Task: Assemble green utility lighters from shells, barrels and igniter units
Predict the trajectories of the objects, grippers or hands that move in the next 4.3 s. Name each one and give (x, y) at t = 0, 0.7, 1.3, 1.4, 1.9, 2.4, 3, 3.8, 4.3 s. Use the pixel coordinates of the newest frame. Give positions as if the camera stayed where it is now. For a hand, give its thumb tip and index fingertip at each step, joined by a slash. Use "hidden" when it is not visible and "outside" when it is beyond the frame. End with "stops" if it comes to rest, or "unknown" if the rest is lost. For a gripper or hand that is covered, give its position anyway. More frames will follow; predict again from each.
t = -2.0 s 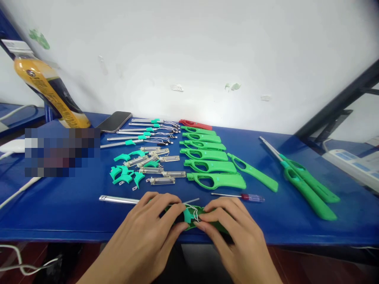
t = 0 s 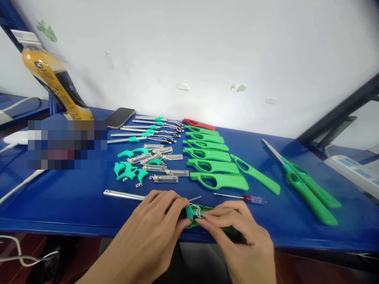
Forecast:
left hand: (182, 210)/(190, 212) (183, 210)/(190, 212) (186, 215)/(193, 204) (187, 215)/(193, 198) (187, 209)/(192, 211) (189, 212)/(194, 192) (187, 209)/(194, 199) (134, 173)/(137, 172) (129, 173)/(132, 172)
right hand: (203, 215)/(204, 226) (201, 217)/(204, 227) (201, 217)/(205, 230) (201, 215)/(204, 223) (196, 213)/(187, 203) (200, 204)/(188, 203) (203, 201)/(191, 199) (231, 190)/(223, 182) (231, 189)/(227, 176)

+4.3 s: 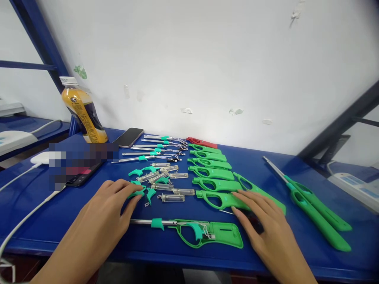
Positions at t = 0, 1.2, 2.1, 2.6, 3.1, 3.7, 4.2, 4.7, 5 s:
clear fuel tank: (172, 198) (172, 198) (170, 198) (185, 195) (202, 201) (202, 205) (203, 208) (203, 210) (202, 214)
small metal lever: (147, 204) (147, 204) (150, 203) (152, 203) (187, 200) (186, 199) (192, 206) (192, 209) (194, 213)
left hand: (140, 192)/(142, 191) (137, 190)/(141, 190) (146, 200)/(148, 206) (151, 197)/(152, 202) (185, 197)/(187, 205) (182, 197)/(184, 200) (187, 200)/(186, 212) (188, 198)/(177, 219) (188, 204)/(170, 228)
right hand: (237, 209)/(233, 196) (271, 204)/(267, 193) (173, 201)/(172, 197) (186, 195)/(184, 194) (204, 200)/(197, 197) (210, 203)/(200, 199) (209, 206)/(199, 201) (217, 207)/(198, 201) (220, 207)/(196, 203)

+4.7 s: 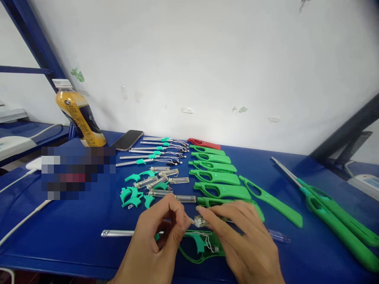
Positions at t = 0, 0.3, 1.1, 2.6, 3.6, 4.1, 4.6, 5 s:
clear fuel tank: (204, 222) (204, 228) (243, 220) (226, 225) (221, 226) stops
small metal lever: (192, 222) (193, 228) (231, 221) (214, 225) (211, 227) stops
left hand: (186, 209)/(174, 233) (187, 216)/(165, 245) (191, 218)/(206, 222) (198, 223)/(207, 237) (200, 224)/(210, 237) (204, 219)/(209, 230) (202, 223)/(209, 233) (203, 223)/(209, 232)
right hand: (221, 218)/(198, 211) (225, 218)/(197, 214) (225, 226)/(224, 217) (219, 219)/(221, 234) (218, 222)/(216, 237) (219, 220)/(217, 235) (220, 221)/(215, 235) (217, 223)/(215, 238)

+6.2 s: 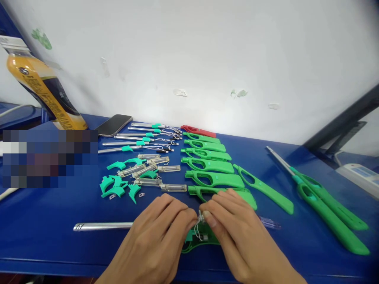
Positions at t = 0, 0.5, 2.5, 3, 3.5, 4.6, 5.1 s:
clear fuel tank: (208, 216) (217, 218) (218, 226) (218, 226) (218, 226) hidden hidden
green shell cover half: (265, 189) (265, 189) (269, 189) (265, 188) (267, 205) (204, 240) (203, 236)
right hand: (207, 214)/(202, 227) (212, 221)/(207, 220) (273, 197)/(257, 183) (271, 191)/(259, 183) (284, 209)/(280, 186) (220, 240)/(208, 237) (217, 235)/(208, 237)

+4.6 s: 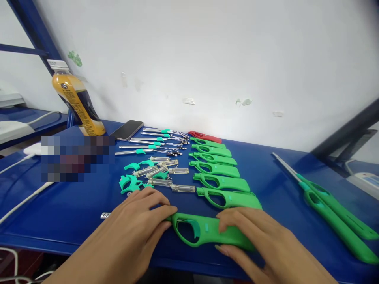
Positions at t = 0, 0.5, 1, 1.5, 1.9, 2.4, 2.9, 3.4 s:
green lighter body with metal barrel: (194, 231) (195, 232) (195, 232) (194, 231) (198, 226) (202, 238) (194, 234) (181, 231)
green shell cover half: (213, 231) (212, 230) (211, 230) (211, 230) (212, 227) (217, 240) (208, 236) hidden
left hand: (164, 209)/(178, 219) (163, 212)/(177, 222) (155, 217)/(177, 220) (143, 220)/(158, 220) (152, 236)/(171, 205) (139, 225)/(180, 214) (135, 235)/(173, 214) (130, 233)/(165, 223)
right hand: (226, 239)/(216, 234) (224, 234)/(215, 234) (225, 234)/(215, 234) (222, 235)/(218, 241) (226, 230)/(204, 211) unknown

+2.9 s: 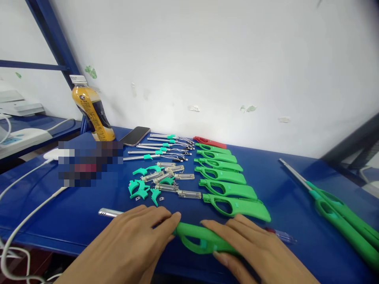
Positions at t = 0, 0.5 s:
green lighter body with metal barrel: (201, 241) (189, 237)
left hand: (144, 239)/(181, 219) (140, 237)/(172, 228)

